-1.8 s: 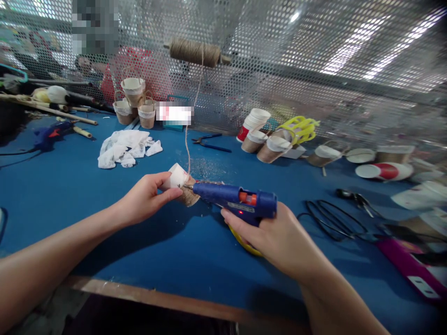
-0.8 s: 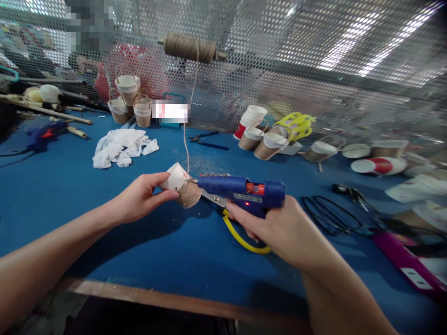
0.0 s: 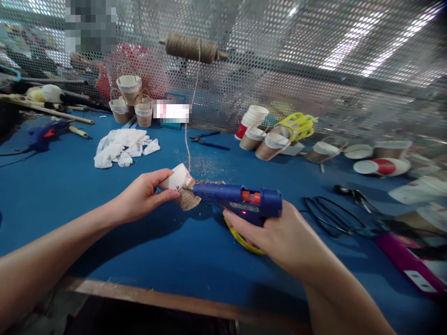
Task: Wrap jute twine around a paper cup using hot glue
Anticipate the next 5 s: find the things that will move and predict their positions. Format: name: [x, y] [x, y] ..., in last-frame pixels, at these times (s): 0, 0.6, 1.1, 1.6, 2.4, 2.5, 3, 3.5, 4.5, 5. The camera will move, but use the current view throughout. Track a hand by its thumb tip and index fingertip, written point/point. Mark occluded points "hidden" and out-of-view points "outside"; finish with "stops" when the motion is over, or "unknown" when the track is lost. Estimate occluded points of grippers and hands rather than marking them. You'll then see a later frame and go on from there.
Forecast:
blue hot glue gun: [241, 200] [240, 201] [255, 188] [257, 191] [254, 196] [250, 197] [239, 203] [253, 189] [226, 170] hidden
jute twine strand: [186, 133] [186, 133] [186, 133] [186, 133] [186, 133] [186, 133] [186, 133] [186, 133] [186, 133] [197, 124]
right hand: [224, 212]/[239, 223] [224, 213]/[239, 224] [233, 203]/[266, 228] [234, 205]/[266, 232] [231, 210]/[258, 231] [230, 211]/[256, 231] [224, 215]/[239, 226] [231, 204]/[265, 228] [222, 167]/[231, 177] [192, 160]/[195, 164]

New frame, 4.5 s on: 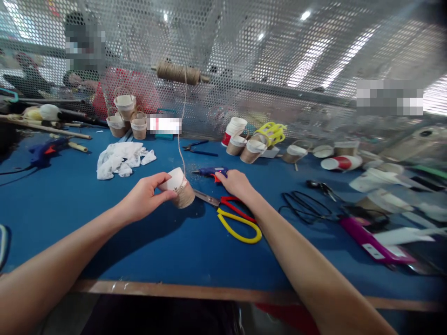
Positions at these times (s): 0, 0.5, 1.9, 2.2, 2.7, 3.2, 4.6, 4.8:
twine-wrapped paper cup: [180, 188] [181, 192] [189, 201] [190, 200] [192, 200] [184, 204] [186, 211] [185, 211]
jute twine strand: [179, 138] [190, 138] [202, 138] [200, 137] [198, 137] [193, 139] stops
left hand: [176, 192]/[174, 191] [178, 194]/[176, 193] [184, 205]/[183, 199] [183, 204]/[182, 198] [187, 213]/[188, 206] [194, 220]/[191, 211] [193, 213]/[188, 211] [190, 205]/[187, 209]
right hand: [213, 172]/[221, 180] [188, 167]/[191, 171] [200, 180]/[203, 187] [199, 181]/[201, 190] [199, 180]/[200, 191] [192, 193]/[195, 198] [189, 192]/[189, 196] [188, 192]/[188, 195]

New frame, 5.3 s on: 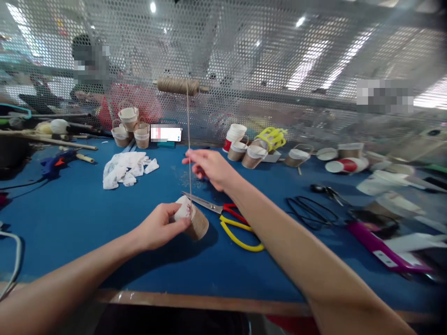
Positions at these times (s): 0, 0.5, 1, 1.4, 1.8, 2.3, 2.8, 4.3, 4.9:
twine-wrapped paper cup: [191, 219] [196, 236] [196, 266] [186, 204] [186, 206] [186, 210] [188, 205] [181, 198] [180, 199]
blue hot glue gun: [221, 183] [221, 183] [221, 183] [221, 183] [221, 183] [221, 183] [221, 183] [240, 205] [234, 210]
jute twine strand: [189, 144] [177, 143] [175, 158] [179, 151] stops
left hand: [191, 222]/[193, 224] [195, 235]/[198, 238] [189, 258]/[193, 258] [185, 201]/[190, 202] [185, 205]/[191, 206] [184, 193]/[191, 206] [191, 217]/[192, 206] [184, 212]/[187, 206] [184, 213]/[187, 206]
right hand: [186, 153]/[185, 163] [177, 173]/[175, 175] [182, 242]/[188, 246] [200, 189]/[193, 186] [191, 214]/[189, 195] [190, 219]/[189, 197] [194, 210]/[190, 198] [223, 215]/[224, 216] [220, 217]/[226, 219]

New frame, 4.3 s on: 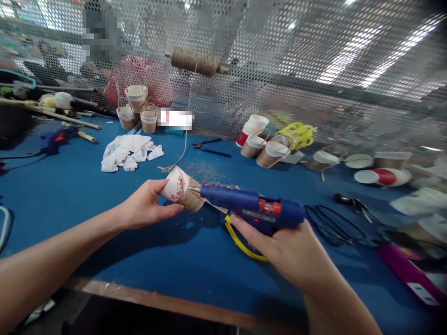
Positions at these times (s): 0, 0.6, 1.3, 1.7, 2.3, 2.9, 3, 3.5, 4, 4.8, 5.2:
twine-wrapped paper cup: [184, 190] [182, 191] [182, 191] [185, 193] [185, 195] [185, 195] [185, 194] [188, 197] [186, 194] [189, 198] [191, 206]
blue hot glue gun: [254, 207] [246, 212] [244, 213] [252, 209] [255, 214] [252, 216] [251, 218] [257, 208] [253, 216] [257, 186] [235, 169]
left hand: [185, 207]/[190, 200] [185, 207]/[189, 200] [184, 207]/[190, 202] [184, 210]/[191, 201] [184, 213]/[193, 206] [184, 213]/[192, 206] [184, 212]/[192, 205] [183, 214]/[188, 206] [183, 210]/[193, 195] [183, 215]/[186, 205] [184, 222]/[187, 214]
right hand: [232, 216]/[231, 218] [226, 218]/[233, 221] [227, 220]/[235, 227] [230, 215]/[236, 220] [232, 223]/[234, 225] [231, 223]/[240, 228] [231, 223]/[241, 229] [236, 218]/[243, 227] [231, 225]/[241, 229] [237, 198]/[250, 216] [232, 172]/[241, 183]

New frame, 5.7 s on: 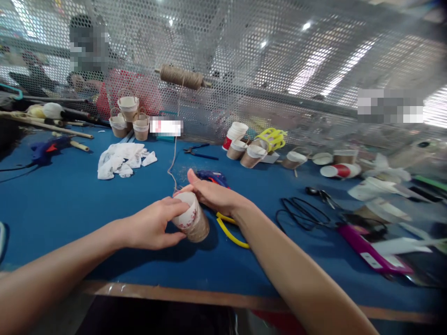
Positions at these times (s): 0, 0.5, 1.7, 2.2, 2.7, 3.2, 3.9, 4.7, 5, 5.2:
twine-wrapped paper cup: [190, 217] [192, 219] [193, 220] [193, 221] [184, 200] [189, 190] stops
jute twine strand: [175, 149] [173, 156] [190, 151] [190, 150] [187, 138] stops
left hand: [183, 233]/[185, 229] [187, 235]/[192, 220] [186, 234]/[190, 221] [186, 236]/[190, 222] [186, 213]/[185, 199] [161, 169]/[156, 174] [189, 199]/[180, 184] [191, 203]/[194, 191] [188, 198]/[195, 191] [187, 199]/[195, 192]
right hand: [188, 168]/[177, 199] [216, 178]/[215, 183] [210, 186]/[211, 195] [199, 193]/[201, 200] [200, 196]/[191, 195] [200, 195]/[199, 186] [192, 202]/[194, 185] [182, 214]/[201, 187] stops

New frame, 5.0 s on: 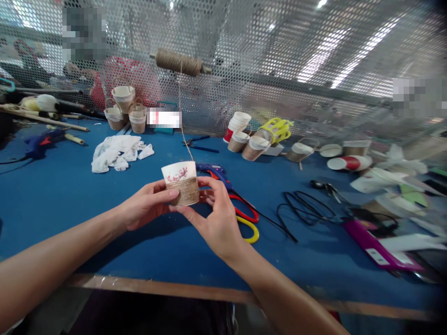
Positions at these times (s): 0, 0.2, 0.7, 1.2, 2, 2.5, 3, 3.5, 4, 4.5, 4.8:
twine-wrapped paper cup: [182, 183] [182, 185] [182, 186] [190, 177] [206, 174] [180, 189] [175, 194] [177, 192] [178, 192] [186, 212] [183, 207]
left hand: [182, 191]/[191, 184] [181, 192]/[191, 185] [181, 193]/[190, 185] [178, 199]/[177, 180] [172, 185]/[172, 186] [160, 169]/[158, 177] [160, 167]/[156, 173] [162, 169]/[156, 180] [180, 204]/[175, 194] [183, 224]/[182, 210] [179, 220]/[180, 201]
right hand: [180, 206]/[197, 181] [179, 207]/[195, 182] [180, 207]/[193, 184] [192, 191]/[195, 176] [218, 172]/[194, 181] [190, 200]/[190, 182] [182, 212]/[186, 185] [183, 208]/[188, 184] [185, 200]/[185, 185] [198, 185]/[188, 189] [204, 183]/[189, 187]

